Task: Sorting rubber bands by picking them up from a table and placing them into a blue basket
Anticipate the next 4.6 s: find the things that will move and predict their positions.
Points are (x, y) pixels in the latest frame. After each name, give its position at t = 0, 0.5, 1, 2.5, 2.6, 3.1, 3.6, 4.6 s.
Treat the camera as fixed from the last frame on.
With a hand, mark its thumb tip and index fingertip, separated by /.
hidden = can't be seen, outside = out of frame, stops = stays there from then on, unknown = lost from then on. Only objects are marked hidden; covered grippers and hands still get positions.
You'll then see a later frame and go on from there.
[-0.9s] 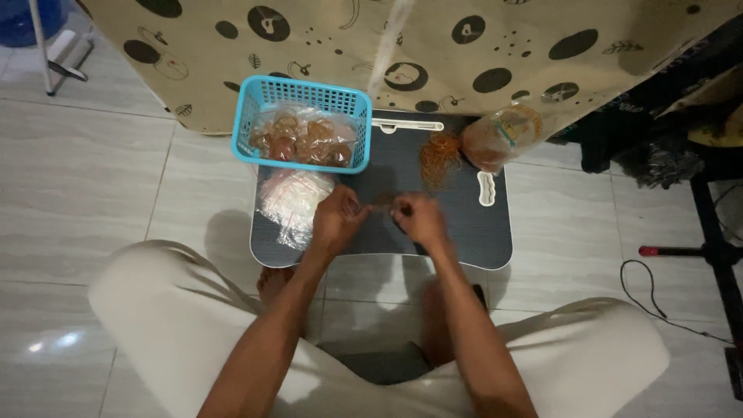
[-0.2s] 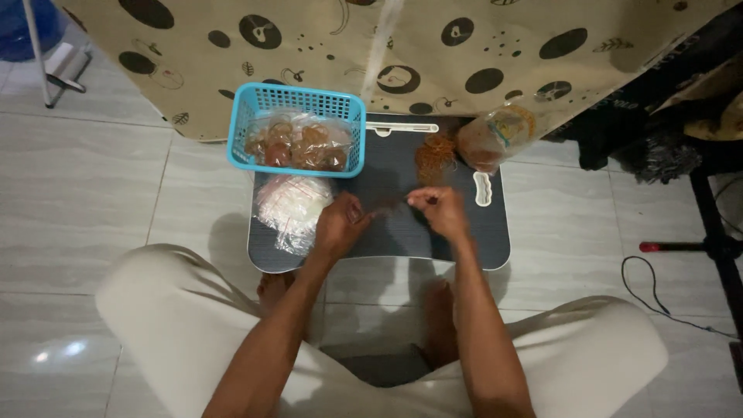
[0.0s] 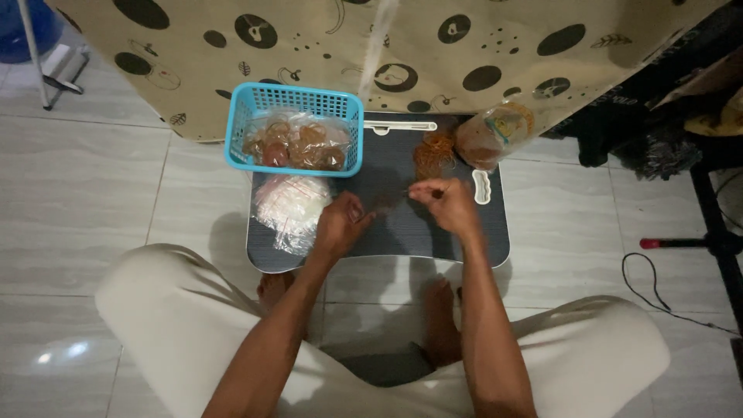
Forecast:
small bunch of brown rubber bands: (388, 201) (373, 212) (372, 213) (381, 204) (382, 204) (376, 206) (361, 210) (357, 216)
left hand: (372, 215)/(360, 209) (379, 215)/(366, 212) (372, 233)/(368, 218) (363, 217)/(353, 209) (365, 217)/(356, 209) (374, 216)/(364, 209) (372, 212)/(366, 208) (362, 218)/(348, 207)
right hand: (409, 194)/(410, 188) (375, 214)/(370, 211) (365, 253)/(360, 248) (410, 211)/(410, 203) (410, 210)/(407, 201) (395, 205)/(391, 202) (358, 205)/(359, 206) (403, 209)/(402, 191)

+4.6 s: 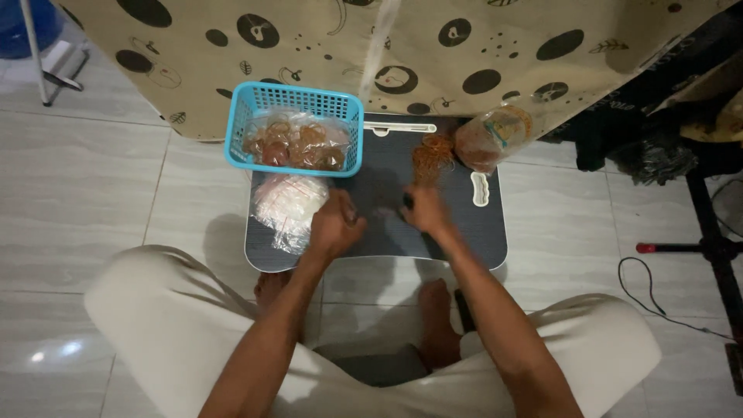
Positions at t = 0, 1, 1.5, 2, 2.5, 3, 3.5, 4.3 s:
small bunch of brown rubber bands: (356, 216) (373, 215) (358, 215) (367, 216) (356, 215) (369, 211) (375, 208) (367, 214)
left hand: (362, 219)/(348, 207) (370, 222)/(357, 215) (364, 219)/(358, 215) (366, 231)/(364, 216) (362, 220)/(349, 207) (365, 213)/(349, 199) (367, 219)/(358, 203) (373, 217)/(370, 203)
right hand: (403, 210)/(401, 192) (390, 220)/(389, 224) (359, 218)/(355, 211) (355, 251)/(363, 256) (376, 202)/(368, 195) (388, 216)/(386, 217) (397, 199)/(394, 201) (369, 223)/(367, 219)

